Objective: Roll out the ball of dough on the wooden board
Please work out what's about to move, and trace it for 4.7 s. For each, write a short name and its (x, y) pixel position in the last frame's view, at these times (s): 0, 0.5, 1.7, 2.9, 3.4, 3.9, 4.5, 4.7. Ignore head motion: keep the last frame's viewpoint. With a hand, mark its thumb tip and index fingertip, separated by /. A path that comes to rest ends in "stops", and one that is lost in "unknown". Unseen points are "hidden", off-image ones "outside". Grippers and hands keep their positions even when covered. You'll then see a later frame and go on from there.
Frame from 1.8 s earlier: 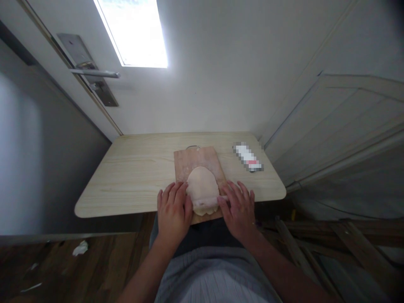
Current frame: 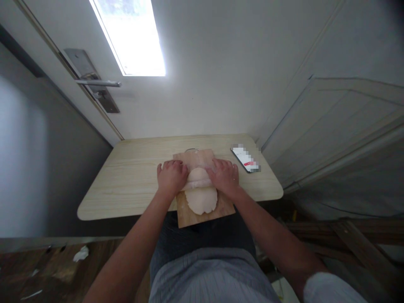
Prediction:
wooden rolling pin: (198, 183) (199, 194) (200, 184) (199, 172) (197, 169) (199, 173) (200, 181) (201, 186)
left hand: (184, 165)/(182, 166) (185, 189)/(184, 181) (194, 177)/(193, 170) (191, 156)/(189, 157) (188, 150)/(186, 153) (192, 159)/(189, 157) (197, 177)/(192, 167) (199, 186)/(196, 174)
right hand: (208, 167)/(213, 161) (213, 188)/(217, 180) (211, 176)/(215, 169) (207, 156)/(211, 154) (207, 152)/(211, 151) (207, 159)/(213, 149) (211, 176)/(216, 167) (214, 186)/(219, 172)

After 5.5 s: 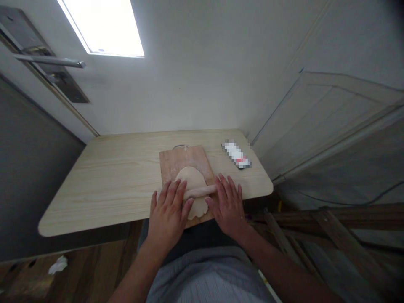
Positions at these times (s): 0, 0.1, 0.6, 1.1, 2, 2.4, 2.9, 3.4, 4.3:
wooden rolling pin: (194, 193) (194, 189) (192, 181) (191, 172) (191, 179) (192, 189) (189, 199) (190, 194) (192, 192)
left hand: (190, 201)/(189, 181) (189, 195)/(188, 178) (187, 178)/(183, 167) (185, 168)/(182, 161) (187, 174)/(183, 165) (189, 192)/(187, 178) (192, 216)/(189, 193) (180, 179)/(176, 170) (184, 176)/(181, 164)
right hand: (209, 199)/(214, 178) (207, 193)/(212, 174) (202, 176)/(209, 164) (199, 166)/(206, 158) (201, 174)/(206, 164) (207, 193)/(212, 176) (213, 203)/(216, 190) (204, 181)/(208, 172) (201, 175)/(208, 165)

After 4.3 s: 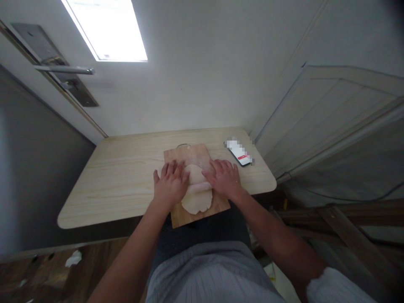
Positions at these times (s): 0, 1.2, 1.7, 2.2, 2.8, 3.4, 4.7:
wooden rolling pin: (196, 188) (199, 206) (197, 199) (196, 190) (196, 186) (196, 197) (196, 189)
left hand: (187, 173)/(184, 162) (194, 213)/(192, 193) (194, 201)/(192, 185) (190, 183)/(188, 170) (188, 176)/(185, 167) (195, 199)/(193, 184) (190, 181)/(187, 170)
right hand: (204, 172)/(211, 162) (219, 203)/(220, 189) (214, 191)/(215, 180) (209, 178)/(211, 170) (208, 173)/(210, 162) (215, 194)/(216, 179) (208, 180)/(212, 169)

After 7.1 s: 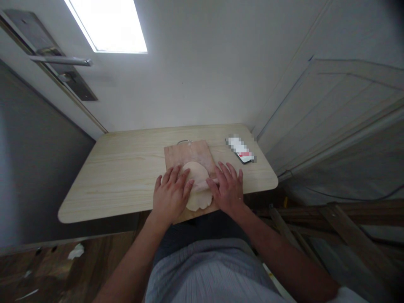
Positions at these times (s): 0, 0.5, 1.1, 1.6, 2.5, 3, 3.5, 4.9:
wooden rolling pin: (196, 187) (195, 181) (192, 175) (191, 172) (190, 178) (190, 181) (191, 174) (188, 160)
left hand: (191, 183)/(189, 171) (188, 170)/(186, 162) (184, 158)/(181, 158) (184, 155)/(180, 160) (189, 178)/(184, 167) (189, 185)/(184, 168) (188, 172)/(185, 161) (183, 146)/(181, 148)
right hand: (209, 180)/(213, 167) (206, 168)/(207, 161) (202, 158)/(204, 152) (202, 153)/(203, 148) (201, 175)/(204, 163) (203, 191)/(207, 171) (199, 177)/(203, 162) (192, 149)/(195, 142)

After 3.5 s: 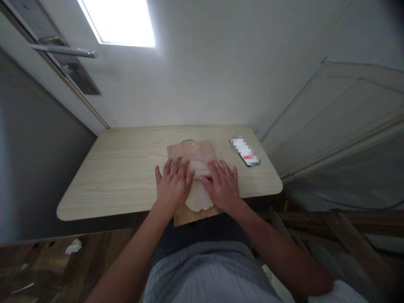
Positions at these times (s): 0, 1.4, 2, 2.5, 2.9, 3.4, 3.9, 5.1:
wooden rolling pin: (194, 175) (191, 160) (193, 166) (194, 181) (193, 190) (195, 198) (196, 198) (197, 194)
left hand: (192, 173)/(189, 161) (187, 146)/(184, 148) (189, 159)/(187, 155) (190, 186)/(188, 170) (190, 206)/(188, 188) (190, 210)/(191, 206) (189, 196)/(190, 183) (194, 196)/(194, 181)
right hand: (203, 178)/(207, 163) (196, 149)/(199, 142) (198, 163)/(205, 156) (206, 195)/(210, 177) (212, 187)/(213, 184) (215, 203)/(214, 187) (215, 207)/(215, 188) (211, 199)/(214, 179)

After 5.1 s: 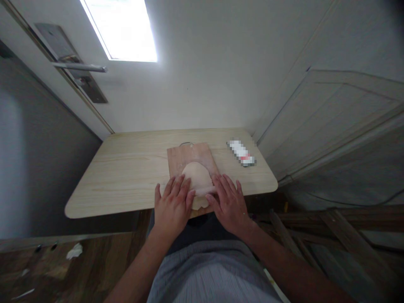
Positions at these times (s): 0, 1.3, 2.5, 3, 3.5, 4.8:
wooden rolling pin: (196, 192) (196, 195) (196, 177) (196, 177) (197, 179) (199, 196)
left hand: (192, 193)/(192, 180) (194, 201)/(192, 184) (185, 161)/(181, 154) (190, 158)/(183, 148) (190, 165)/(185, 156) (199, 200)/(195, 182)
right hand: (209, 196)/(212, 178) (210, 204)/(215, 182) (203, 157)/(208, 152) (202, 155)/(209, 152) (204, 160)/(210, 153) (215, 190)/(220, 176)

